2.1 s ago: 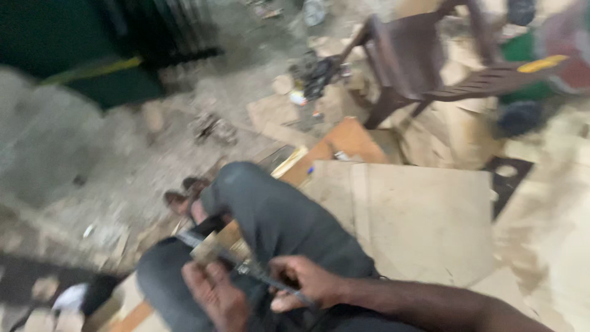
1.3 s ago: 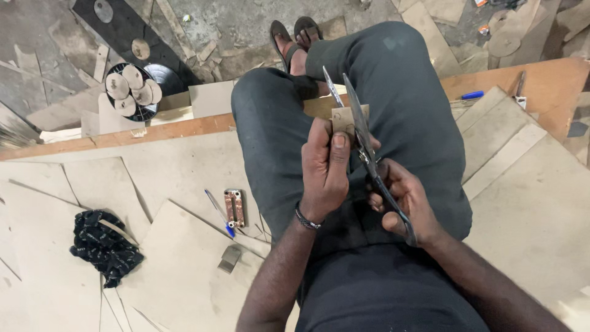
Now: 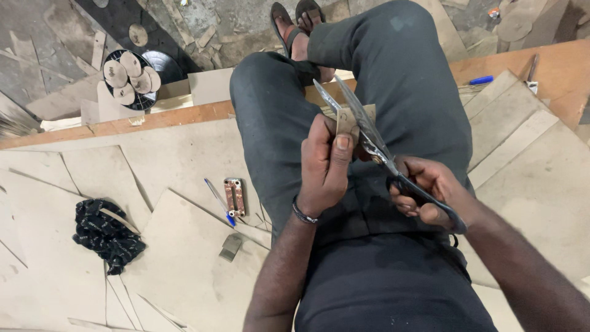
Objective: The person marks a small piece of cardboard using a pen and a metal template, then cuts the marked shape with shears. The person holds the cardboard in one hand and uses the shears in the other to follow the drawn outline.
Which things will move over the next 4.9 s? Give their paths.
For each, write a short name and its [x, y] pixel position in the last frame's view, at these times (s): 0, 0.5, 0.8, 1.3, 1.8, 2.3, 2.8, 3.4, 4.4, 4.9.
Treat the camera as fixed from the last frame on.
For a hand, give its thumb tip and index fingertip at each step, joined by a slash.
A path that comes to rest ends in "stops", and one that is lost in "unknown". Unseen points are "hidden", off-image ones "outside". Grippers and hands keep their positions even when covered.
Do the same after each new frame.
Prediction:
large metal shears with black handles: [382, 155] [392, 159] [399, 164] [393, 164] [388, 169] [398, 175] [402, 172] [379, 155] [372, 165] [378, 166]
small pen-marked cardboard piece: [352, 121] [355, 128] [361, 135] [360, 136] [352, 142] [357, 150] [353, 147] [352, 110] [327, 128] [327, 130]
left hand: [345, 135]/[350, 135] [346, 147]/[350, 149] [351, 149]/[356, 151] [355, 151]/[354, 152] [341, 155]/[346, 158] [345, 162]/[345, 168] [342, 154]/[343, 149] [336, 132]/[351, 131] [329, 141]/[329, 151] [331, 143]/[330, 153]
right hand: [429, 215]/[403, 193] [445, 215]/[419, 192] [466, 220]/[433, 194] [458, 218]/[423, 196] [450, 219]/[421, 198] [456, 227]/[443, 201] [460, 220]/[442, 200] [397, 226]/[385, 193] [398, 231]/[392, 195] [410, 234]/[402, 199]

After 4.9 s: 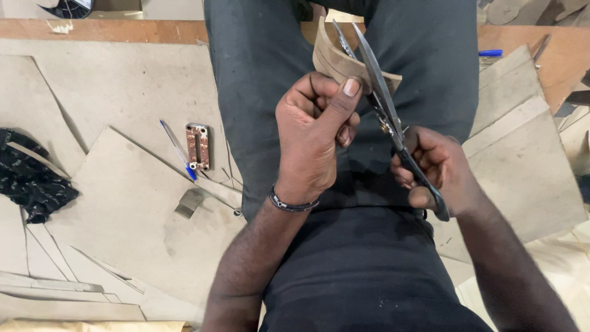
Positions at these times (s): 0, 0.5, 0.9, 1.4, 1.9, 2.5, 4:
large metal shears with black handles: [390, 124] [396, 127] [389, 135] [389, 138] [381, 129] [381, 129] [409, 149]
small pen-marked cardboard piece: [348, 65] [344, 62] [335, 62] [332, 46] [340, 43] [335, 40] [326, 66]
left hand: [350, 84]/[343, 98] [358, 88]/[343, 103] [314, 67]/[298, 49] [326, 54]/[286, 33] [346, 77]/[340, 99] [345, 70]/[344, 84] [321, 106]/[309, 36]
right hand: [419, 206]/[405, 166] [426, 207]/[416, 167] [429, 208]/[400, 176] [436, 212]/[399, 175] [397, 207]/[390, 169] [381, 200]/[388, 166] [523, 168]/[415, 197]

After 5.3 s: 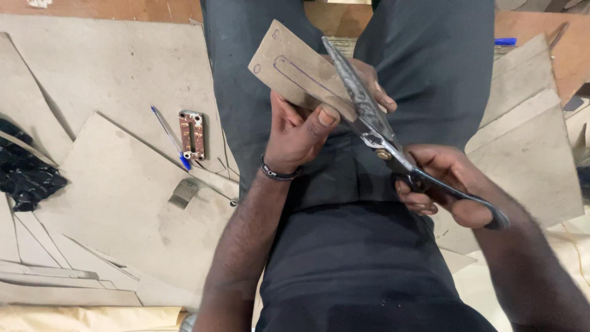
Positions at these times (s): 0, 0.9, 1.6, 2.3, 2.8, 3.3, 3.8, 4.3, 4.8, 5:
large metal shears with black handles: [387, 151] [391, 146] [397, 148] [394, 146] [395, 142] [398, 141] [399, 141] [397, 141] [398, 146] [395, 142]
small pen-marked cardboard piece: [302, 74] [305, 73] [306, 82] [308, 74] [307, 84] [312, 81] [316, 81] [319, 84] [337, 82] [334, 86]
left hand: [326, 114]/[306, 79] [335, 112]/[361, 83] [335, 121]/[351, 77] [330, 113]/[348, 79] [328, 125]/[351, 85] [334, 121]/[357, 90] [333, 121]/[358, 86] [339, 119]/[357, 83] [325, 130]/[369, 71] [324, 130]/[366, 74]
right hand: [458, 194]/[405, 184] [460, 208]/[421, 183] [456, 176]/[432, 180] [457, 217]/[416, 181] [434, 216]/[432, 177] [437, 229]/[439, 177] [417, 210]/[434, 178] [416, 211]/[430, 178] [458, 219]/[412, 177] [447, 233]/[410, 175]

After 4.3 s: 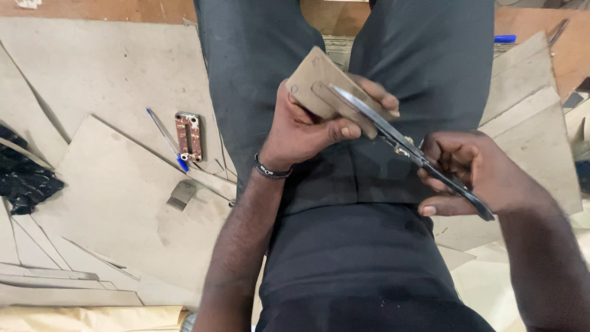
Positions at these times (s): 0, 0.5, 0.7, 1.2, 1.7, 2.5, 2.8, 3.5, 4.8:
small pen-marked cardboard piece: [328, 92] [350, 91] [346, 96] [343, 99] [343, 98] [344, 113] [349, 116] [355, 114] [357, 112]
left hand: [350, 128]/[368, 90] [339, 142]/[381, 79] [337, 142]/[378, 83] [333, 144]/[379, 87] [331, 143]/[377, 84] [339, 159]/[374, 106] [340, 161]/[378, 110] [351, 162]/[387, 111] [360, 154]/[386, 108]
right hand: [425, 217]/[438, 183] [472, 229]/[420, 182] [462, 245]/[418, 181] [459, 242]/[433, 180] [440, 234]/[433, 184] [437, 234]/[430, 179] [428, 231]/[438, 182] [450, 235]/[429, 178] [444, 228]/[420, 181]

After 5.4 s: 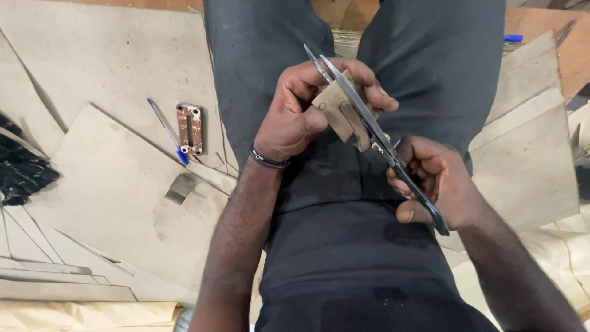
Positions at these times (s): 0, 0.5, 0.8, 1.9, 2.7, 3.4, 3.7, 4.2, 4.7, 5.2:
large metal shears with black handles: [381, 142] [384, 143] [380, 140] [366, 147] [383, 155] [400, 138] [398, 136] [392, 145] [395, 146] [397, 146]
small pen-marked cardboard piece: [343, 109] [349, 109] [349, 113] [345, 109] [343, 127] [367, 95] [368, 90] [358, 102] [356, 108] [353, 114]
left hand: [313, 123]/[363, 79] [324, 123]/[369, 82] [326, 128]/[373, 90] [323, 106]/[380, 95] [324, 118]/[356, 126] [342, 106]/[340, 96] [353, 107]/[347, 111] [342, 108]/[337, 119] [340, 112]/[333, 123] [338, 115]/[326, 124]
right hand: [399, 219]/[403, 178] [401, 218]/[402, 178] [423, 220]/[394, 176] [432, 213]/[371, 178] [430, 189]/[411, 187] [485, 195]/[425, 180] [466, 184]/[411, 176] [451, 178]/[409, 180] [447, 216]/[431, 185] [441, 214]/[442, 185]

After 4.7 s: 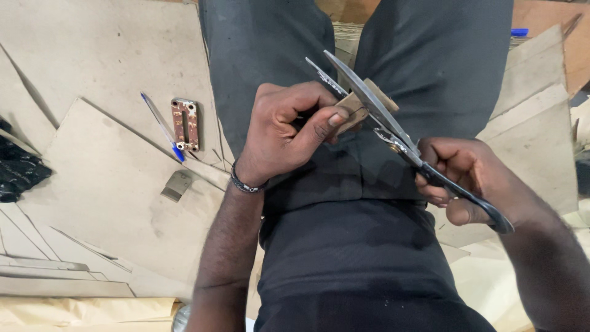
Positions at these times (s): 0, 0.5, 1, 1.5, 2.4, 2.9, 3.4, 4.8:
large metal shears with black handles: [400, 145] [401, 145] [395, 142] [392, 140] [400, 101] [393, 120] [392, 120] [383, 126]
small pen-marked cardboard piece: [360, 105] [356, 111] [351, 102] [346, 97] [366, 19] [354, 37] [326, 39] [324, 52]
left hand: [344, 110]/[336, 121] [340, 113]/[328, 122] [340, 114]/[331, 114] [335, 109]/[322, 110] [352, 62]/[355, 79] [357, 71]/[352, 92] [342, 79]/[319, 98] [340, 87]/[330, 111]
right hand: [455, 221]/[436, 186] [449, 218]/[448, 186] [454, 210]/[429, 183] [441, 216]/[422, 182] [439, 183]/[394, 156] [399, 209]/[387, 157] [431, 211]/[412, 159] [430, 200]/[399, 162]

